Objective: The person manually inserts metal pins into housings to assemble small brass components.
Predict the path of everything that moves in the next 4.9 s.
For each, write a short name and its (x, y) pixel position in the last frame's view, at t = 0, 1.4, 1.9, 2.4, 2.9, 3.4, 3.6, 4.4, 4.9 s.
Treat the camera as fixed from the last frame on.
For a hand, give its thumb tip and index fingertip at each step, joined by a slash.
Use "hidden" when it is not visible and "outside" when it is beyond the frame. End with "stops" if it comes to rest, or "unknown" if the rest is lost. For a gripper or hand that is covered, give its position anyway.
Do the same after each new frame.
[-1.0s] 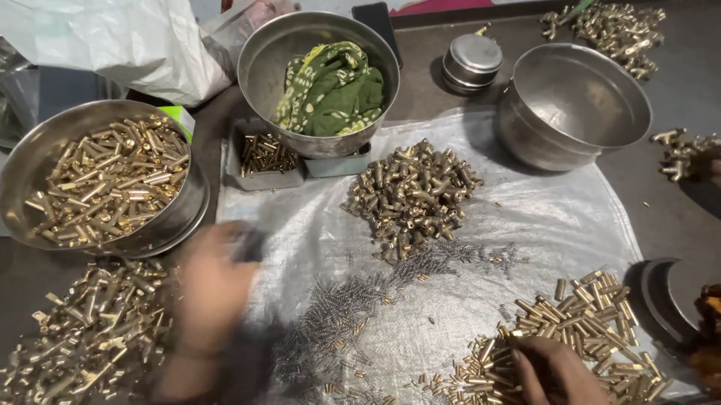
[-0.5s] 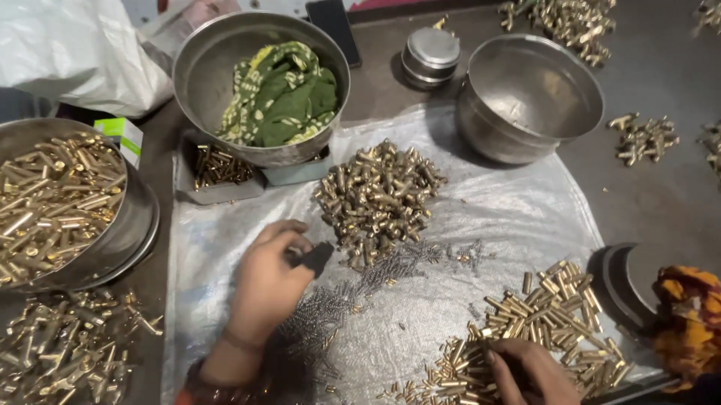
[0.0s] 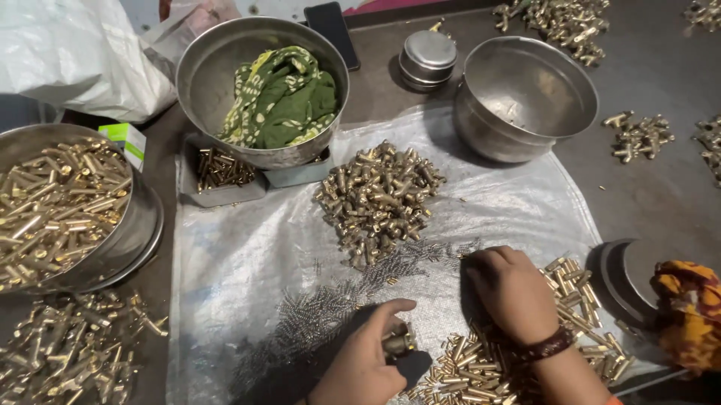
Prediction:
brass housing: (398, 341) (403, 342) (409, 327) (407, 335) (399, 359) (403, 340) (394, 329) (402, 347) hidden
left hand: (396, 379)/(414, 313) (399, 343)/(419, 333) (406, 354)/(420, 333) (408, 359)/(429, 339) (411, 334)/(413, 355) (403, 323)/(414, 344) (393, 319)/(404, 335) (398, 332)/(408, 344) (338, 275)/(347, 246)
right hand: (475, 274)/(481, 258) (560, 268)/(556, 253) (429, 318)/(424, 308) (418, 329)/(426, 327) (416, 348)/(421, 333) (454, 353)/(453, 331) (454, 350)/(455, 331) (413, 352)/(421, 339) (439, 332)/(440, 324)

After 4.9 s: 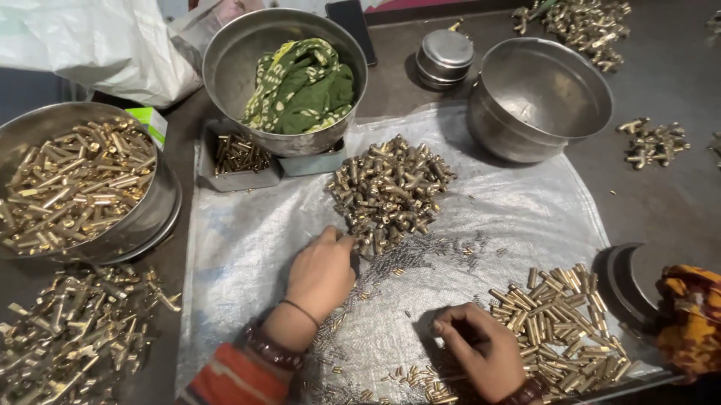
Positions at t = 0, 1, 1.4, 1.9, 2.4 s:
brass housing: hidden (402, 333) (404, 354) (399, 337) (409, 342)
left hand: (346, 269)/(356, 241) (405, 357)/(418, 345) (411, 370)/(422, 353) (399, 359)/(422, 340) (407, 365)/(427, 350)
right hand: (443, 330)/(444, 323) (444, 335)/(441, 319) (424, 350)/(431, 341) (453, 327)/(446, 303) (447, 321)/(439, 301)

